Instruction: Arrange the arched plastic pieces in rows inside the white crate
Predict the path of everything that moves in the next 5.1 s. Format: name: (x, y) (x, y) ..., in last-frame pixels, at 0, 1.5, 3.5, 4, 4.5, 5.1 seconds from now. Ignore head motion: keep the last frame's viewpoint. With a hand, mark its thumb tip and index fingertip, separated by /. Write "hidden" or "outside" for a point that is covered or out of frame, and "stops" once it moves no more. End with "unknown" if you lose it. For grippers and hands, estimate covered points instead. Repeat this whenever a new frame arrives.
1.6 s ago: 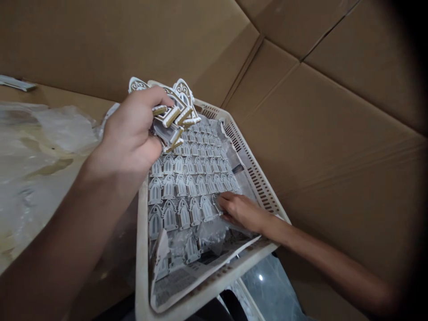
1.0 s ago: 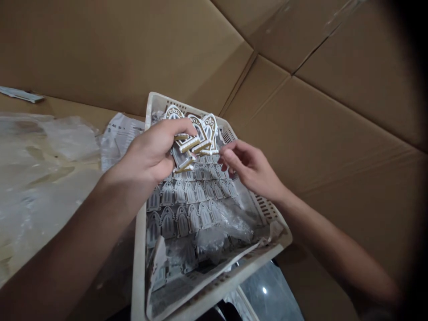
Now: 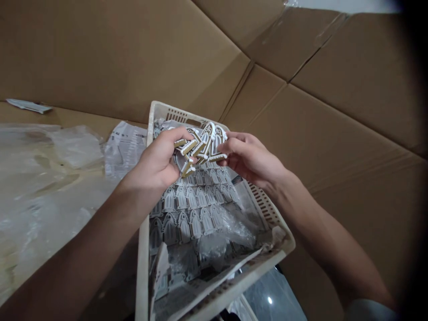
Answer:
bunch of white and gold arched pieces: (194, 148) (192, 145) hidden hidden (204, 166) (199, 162)
white arched plastic piece: (217, 144) (228, 211) (226, 215) stops
white arched plastic piece: hidden hidden hidden hidden (223, 165) (222, 152)
right hand: (212, 149)/(214, 144) (228, 212)/(231, 210) (239, 213)/(238, 208) (232, 195)/(238, 198) (210, 176)/(225, 164) (217, 161)/(230, 159)

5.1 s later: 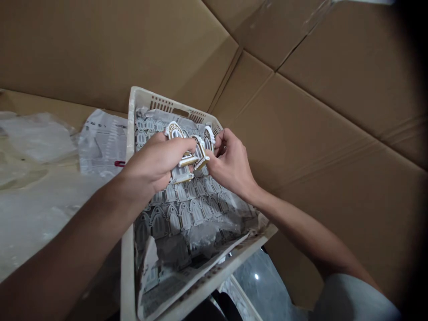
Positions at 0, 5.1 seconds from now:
white arched plastic piece: (209, 143) (227, 204)
right hand: (204, 152)/(217, 149) (152, 281)/(169, 279)

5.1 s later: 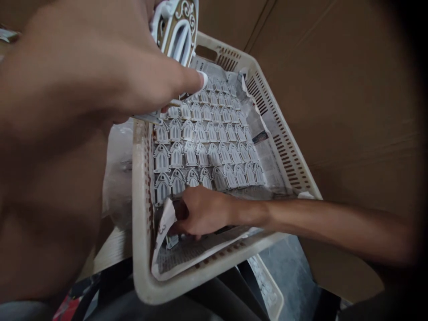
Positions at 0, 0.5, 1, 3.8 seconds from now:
white arched plastic piece: (172, 237) hidden hidden (163, 238)
right hand: (169, 236)/(186, 238) (168, 245)/(175, 238) (166, 240)/(177, 226) (216, 119)/(226, 136)

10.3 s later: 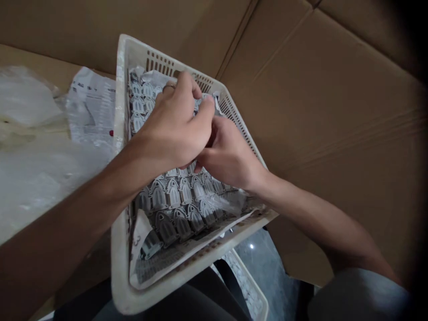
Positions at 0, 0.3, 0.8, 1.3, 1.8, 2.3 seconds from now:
bunch of white and gold arched pieces: (199, 107) (190, 118) (176, 137) hidden hidden hidden
white arched plastic piece: hidden (216, 177) (220, 205) stops
white arched plastic piece: hidden hidden hidden (215, 139) (229, 184) (231, 192)
left hand: (210, 102)/(203, 101) (186, 103)/(189, 82) (190, 115)/(204, 89) (221, 117)/(251, 99) (212, 87)/(202, 99) (210, 97)/(201, 109)
right hand: (172, 148)/(179, 139) (216, 180)/(227, 181) (227, 204)/(225, 199) (217, 150)/(211, 148) (224, 189)/(241, 186) (230, 189)/(241, 191)

